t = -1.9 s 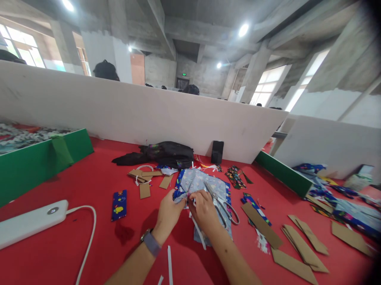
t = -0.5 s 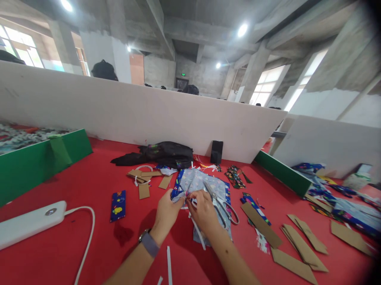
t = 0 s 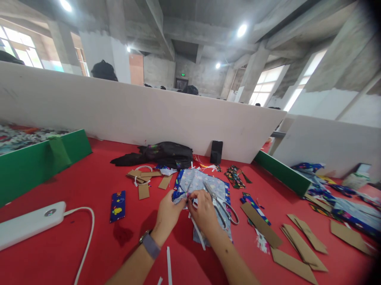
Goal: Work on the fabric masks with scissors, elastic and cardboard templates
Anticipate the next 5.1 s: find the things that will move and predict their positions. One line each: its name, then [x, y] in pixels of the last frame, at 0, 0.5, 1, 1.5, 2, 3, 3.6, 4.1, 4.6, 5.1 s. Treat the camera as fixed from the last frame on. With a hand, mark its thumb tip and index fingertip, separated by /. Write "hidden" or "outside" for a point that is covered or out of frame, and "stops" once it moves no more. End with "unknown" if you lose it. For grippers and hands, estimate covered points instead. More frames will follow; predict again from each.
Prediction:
right hand: [192, 200]/[191, 200] [191, 201]/[189, 199] [192, 201]/[188, 201] [195, 200]/[194, 198] [197, 200]/[199, 195] [206, 192]/[203, 190] [197, 192]/[195, 196] [195, 192]/[196, 198] stops

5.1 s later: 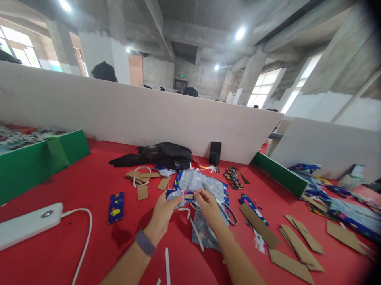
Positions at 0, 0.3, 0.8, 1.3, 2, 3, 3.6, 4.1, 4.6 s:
left hand: [183, 195]/[179, 191] [185, 197]/[182, 192] [188, 199]/[182, 196] [186, 199]/[180, 201] [181, 194]/[179, 190] [182, 195]/[178, 196] [183, 196]/[179, 198] [182, 195]/[178, 198] [181, 195]/[178, 194]

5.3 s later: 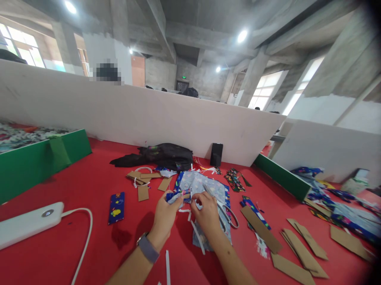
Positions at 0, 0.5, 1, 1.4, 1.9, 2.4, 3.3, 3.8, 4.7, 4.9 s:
blue patterned fabric wrapped on cardboard: [179, 196] [180, 197] [179, 196] [177, 196] [179, 196] [179, 197] [181, 198] [180, 198] [170, 193] [169, 192]
left hand: [182, 196]/[179, 196] [184, 197]/[179, 198] [183, 197]/[179, 196] [181, 195]/[178, 193] [182, 196]/[180, 196] [183, 196]/[180, 197] [185, 197]/[183, 199] [184, 198]/[181, 197] [176, 193]/[173, 191] [173, 193]/[171, 190]
right hand: [195, 200]/[192, 201] [195, 200]/[192, 201] [196, 199]/[192, 201] [195, 200]/[193, 199] [196, 200]/[193, 201] [195, 201]/[193, 201] [197, 201]/[194, 203] [201, 199]/[197, 200] [193, 206]/[192, 208] [191, 206]/[192, 210]

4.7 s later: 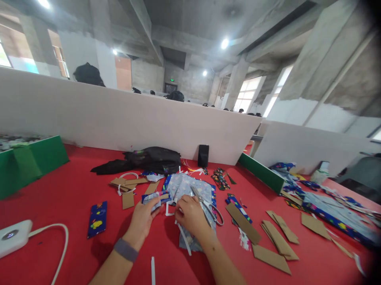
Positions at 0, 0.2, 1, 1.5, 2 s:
right hand: [180, 209]/[178, 211] [178, 209]/[179, 213] [179, 209]/[175, 211] [210, 190]/[208, 192] [241, 197]/[241, 204]

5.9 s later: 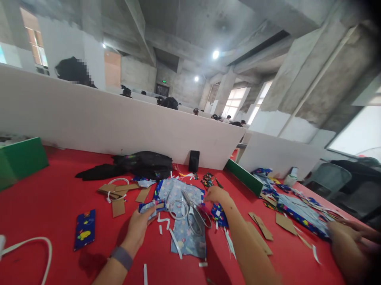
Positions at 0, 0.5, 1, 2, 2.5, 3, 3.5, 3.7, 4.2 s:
blue patterned fabric wrapped on cardboard: [151, 207] [152, 206] [153, 206] [153, 205] [153, 207] [157, 206] [159, 209] stops
pink tassel with cord: hidden hidden hidden [186, 181] [204, 214] stops
left hand: [157, 207]/[155, 204] [158, 203]/[156, 204] [158, 203]/[156, 204] [159, 204]/[157, 202] [160, 205]/[158, 202] [160, 206]/[157, 205] [163, 208]/[162, 206] [164, 208]/[163, 205] [167, 209]/[165, 205]

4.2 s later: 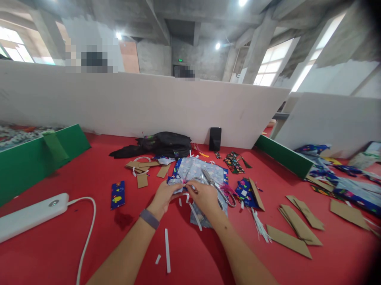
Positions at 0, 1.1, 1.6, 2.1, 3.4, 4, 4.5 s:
right hand: [189, 185]/[187, 185] [190, 187]/[189, 189] [187, 189]/[185, 187] [193, 186]/[190, 183] [194, 187]/[189, 186] [193, 182]/[192, 176] [192, 183]/[191, 176]

